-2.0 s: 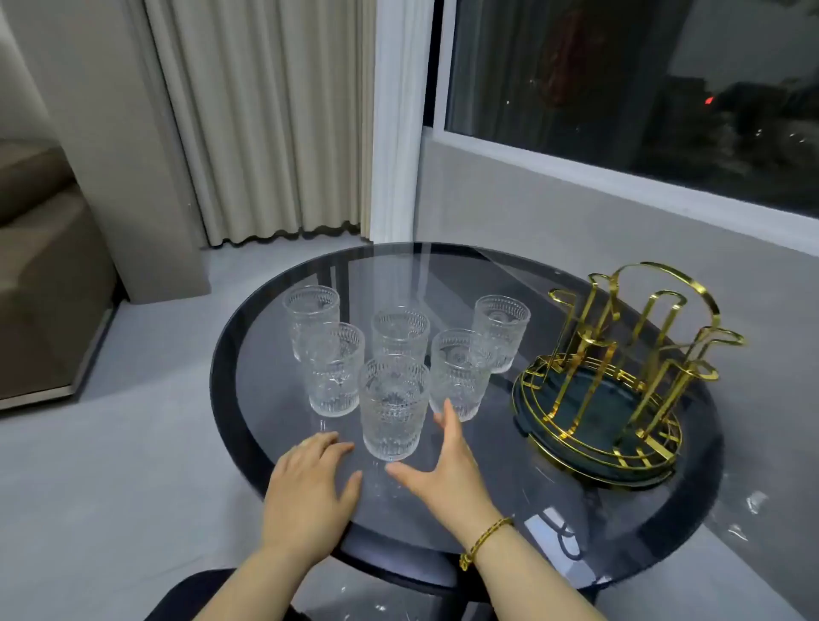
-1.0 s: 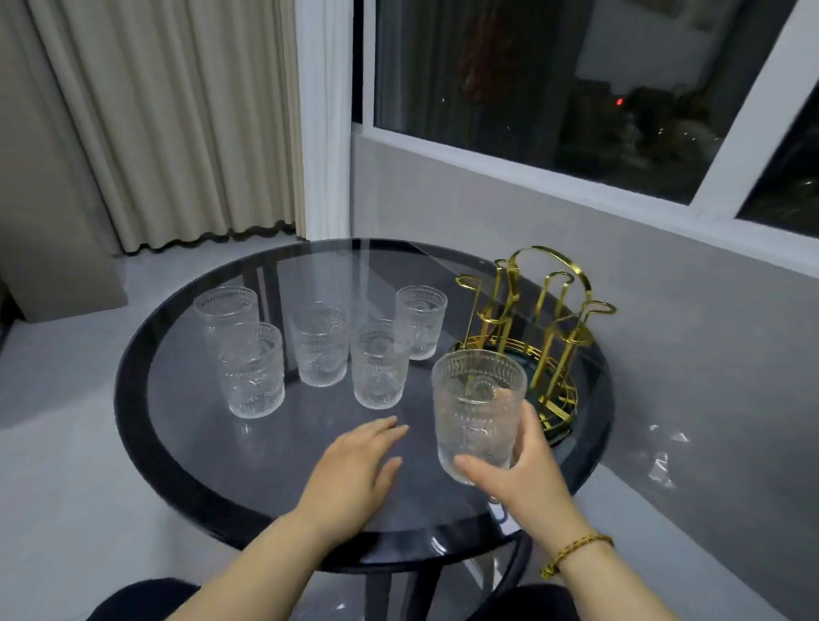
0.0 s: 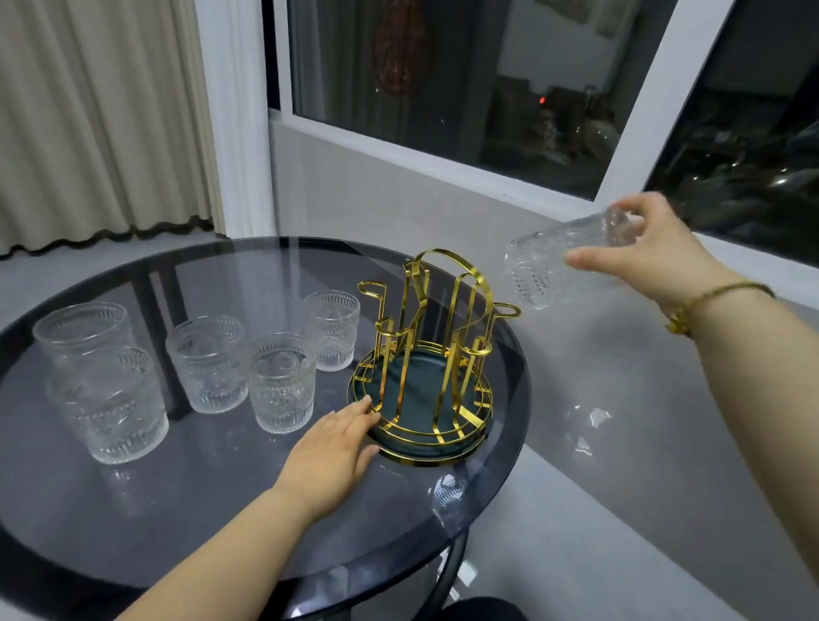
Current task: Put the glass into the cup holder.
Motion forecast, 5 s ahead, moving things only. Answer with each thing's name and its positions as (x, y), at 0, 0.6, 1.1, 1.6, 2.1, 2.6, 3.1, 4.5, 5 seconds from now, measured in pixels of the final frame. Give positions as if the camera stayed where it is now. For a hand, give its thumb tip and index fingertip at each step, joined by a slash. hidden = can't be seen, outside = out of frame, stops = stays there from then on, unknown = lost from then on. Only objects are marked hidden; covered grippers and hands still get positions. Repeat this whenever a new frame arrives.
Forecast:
clear ribbed glass: (569, 256) (428, 238) (411, 294) stops
clear ribbed glass: (282, 383) (282, 383) (282, 383) (282, 383) (282, 383) (282, 383) (282, 378) (588, 257) (491, 256)
left hand: (379, 436)/(383, 401) (378, 432)/(365, 406) (372, 452)/(364, 417) (373, 450)/(366, 416) (327, 511)/(329, 468) (232, 497)/(221, 465) (226, 525)/(214, 498) (401, 443)/(391, 398) (391, 441)/(382, 397)
right hand: (558, 252)/(604, 202) (422, 233)/(431, 183) (396, 298)/(394, 246) (394, 289)/(394, 240) (455, 218)/(448, 203) (254, 435)/(311, 366) (247, 412)/(311, 361) (574, 265)/(614, 227) (478, 252)/(501, 201)

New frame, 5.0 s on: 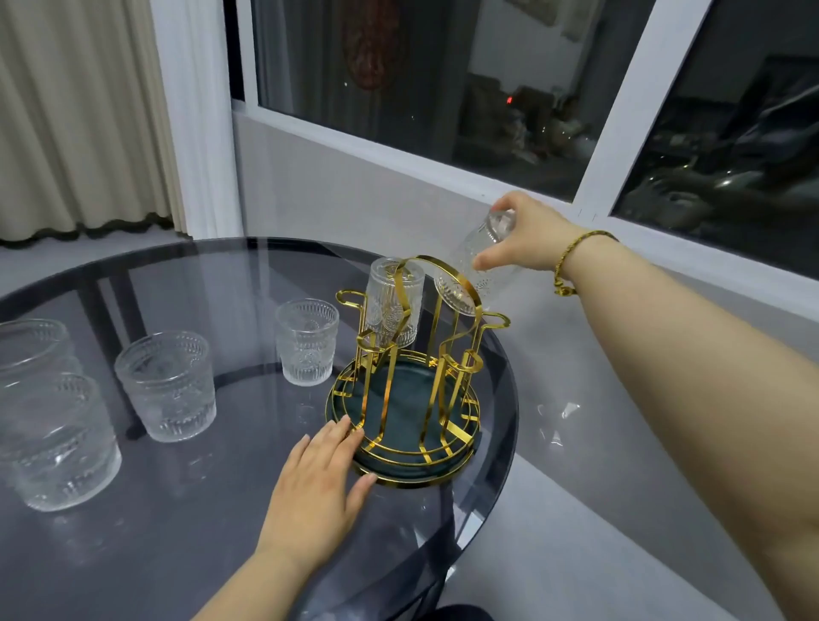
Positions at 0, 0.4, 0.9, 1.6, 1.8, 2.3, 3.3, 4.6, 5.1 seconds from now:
clear ribbed glass: (480, 262) (450, 310) (451, 313) (442, 315) stops
clear ribbed glass: (307, 342) (307, 342) (307, 342) (307, 342) (307, 342) (305, 337) (275, 394) (507, 322) (486, 356)
left hand: (377, 465)/(365, 416) (368, 503)/(358, 450) (366, 503)/(356, 450) (283, 480)/(279, 441) (221, 497)/(216, 459) (207, 523)/(200, 494) (214, 499)/(208, 464) (362, 480)/(365, 426) (360, 480)/(366, 427)
right hand: (467, 259)/(489, 204) (435, 310)/(447, 258) (429, 318)/(438, 265) (516, 293)/(522, 279) (335, 428)/(332, 418) (257, 370)/(334, 326) (254, 452)/(299, 363) (482, 322)/(499, 258) (462, 350)/(464, 294)

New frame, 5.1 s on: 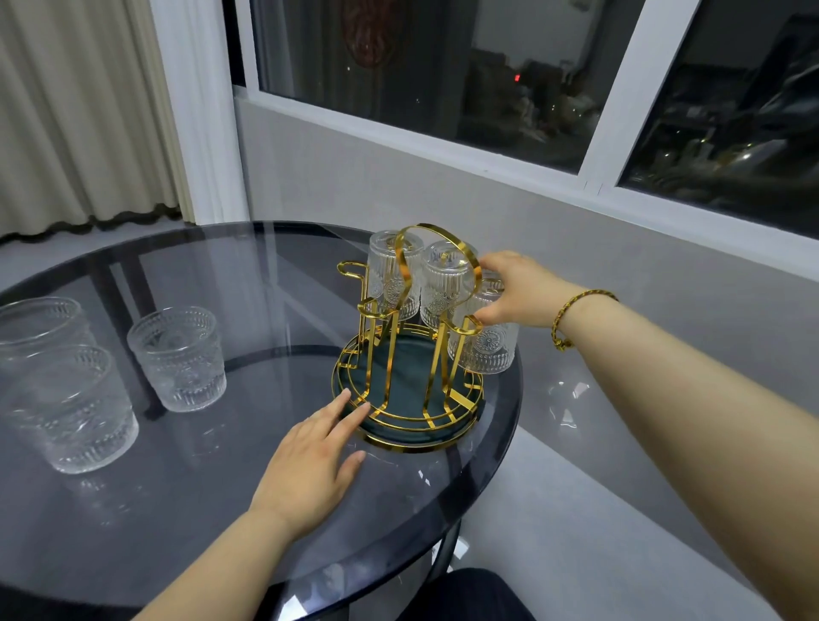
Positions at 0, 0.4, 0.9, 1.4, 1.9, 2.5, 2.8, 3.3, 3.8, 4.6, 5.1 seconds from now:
clear ribbed glass: (488, 323) (486, 321) (384, 293) stops
clear ribbed glass: (179, 359) (179, 359) (179, 359) (179, 359) (183, 343) (285, 294) (478, 268) (476, 315) (427, 367) (342, 379) (338, 378)
gold cup rack with green tray: (412, 348) (412, 348) (412, 348) (412, 348) (412, 348) (412, 348) (412, 348) (412, 349) (381, 355) (295, 363) (295, 363)
left hand: (366, 444)/(371, 395) (364, 443)/(365, 392) (160, 503)/(158, 473) (104, 529)/(94, 506) (105, 519)/(96, 498) (240, 478)/(247, 436) (349, 449)/(349, 392) (362, 416)/(357, 389) (337, 427)/(314, 420) (258, 451)/(244, 404) (47, 539)/(42, 512)
right hand: (463, 317)/(464, 263) (466, 312)/(472, 257) (313, 363)/(308, 354) (156, 422)/(238, 343) (152, 392)/(207, 338) (276, 350)/(330, 265) (505, 309)/(514, 200) (471, 321)/(460, 234) (410, 368)/(403, 287) (301, 375)/(310, 289) (151, 448)/(162, 405)

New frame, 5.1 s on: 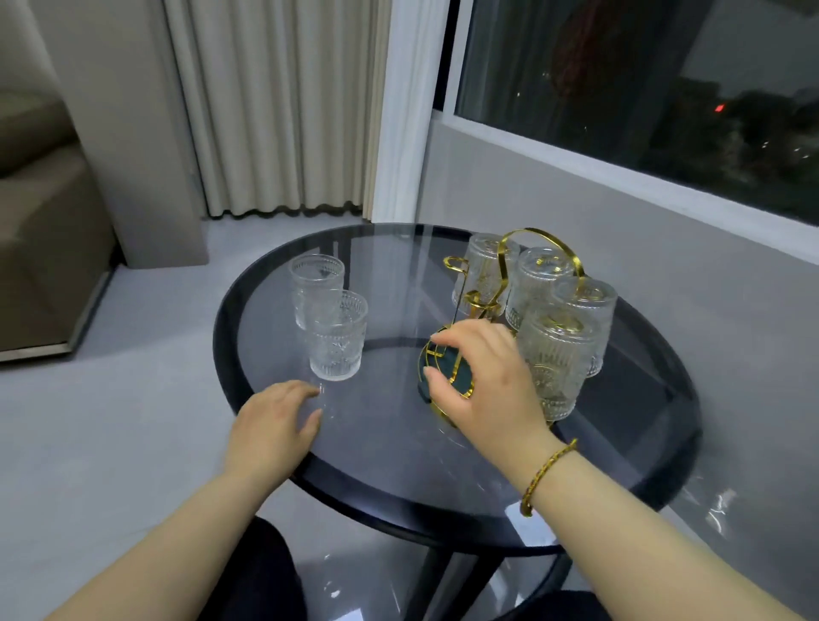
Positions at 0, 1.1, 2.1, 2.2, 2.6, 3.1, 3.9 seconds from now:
clear ribbed glass: (335, 335) (356, 318) (488, 268) (483, 286) (468, 331) stops
left hand: (316, 413)/(314, 396) (311, 410)/(300, 404) (386, 410)/(383, 380) (385, 410)/(382, 380) (386, 410)/(383, 379) (386, 410)/(383, 380) (301, 391)/(298, 377)
right hand: (426, 367)/(433, 341) (333, 365)/(373, 292) (484, 283)/(483, 197) (475, 302)/(469, 220) (454, 344)/(442, 271) (449, 341)/(436, 269) (332, 340)/(358, 302)

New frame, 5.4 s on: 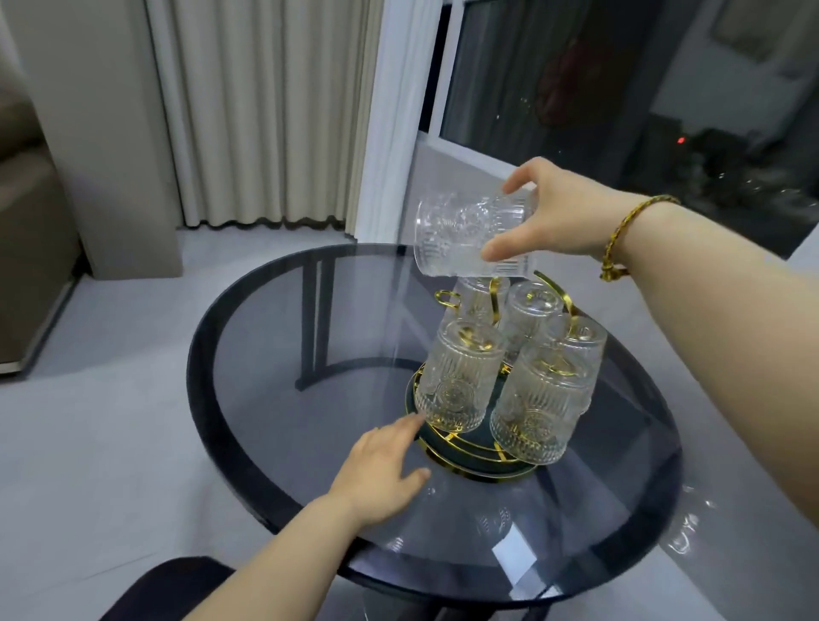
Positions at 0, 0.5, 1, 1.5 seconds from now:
clear ribbed glass: (473, 236) (458, 255) (438, 306) (427, 325)
left hand: (429, 461)/(426, 403) (415, 457)/(430, 419) (415, 459)/(434, 425) (415, 459)/(434, 425)
right hand: (472, 254)/(493, 190) (445, 259)/(446, 198) (435, 315)/(429, 256) (419, 329)/(417, 276)

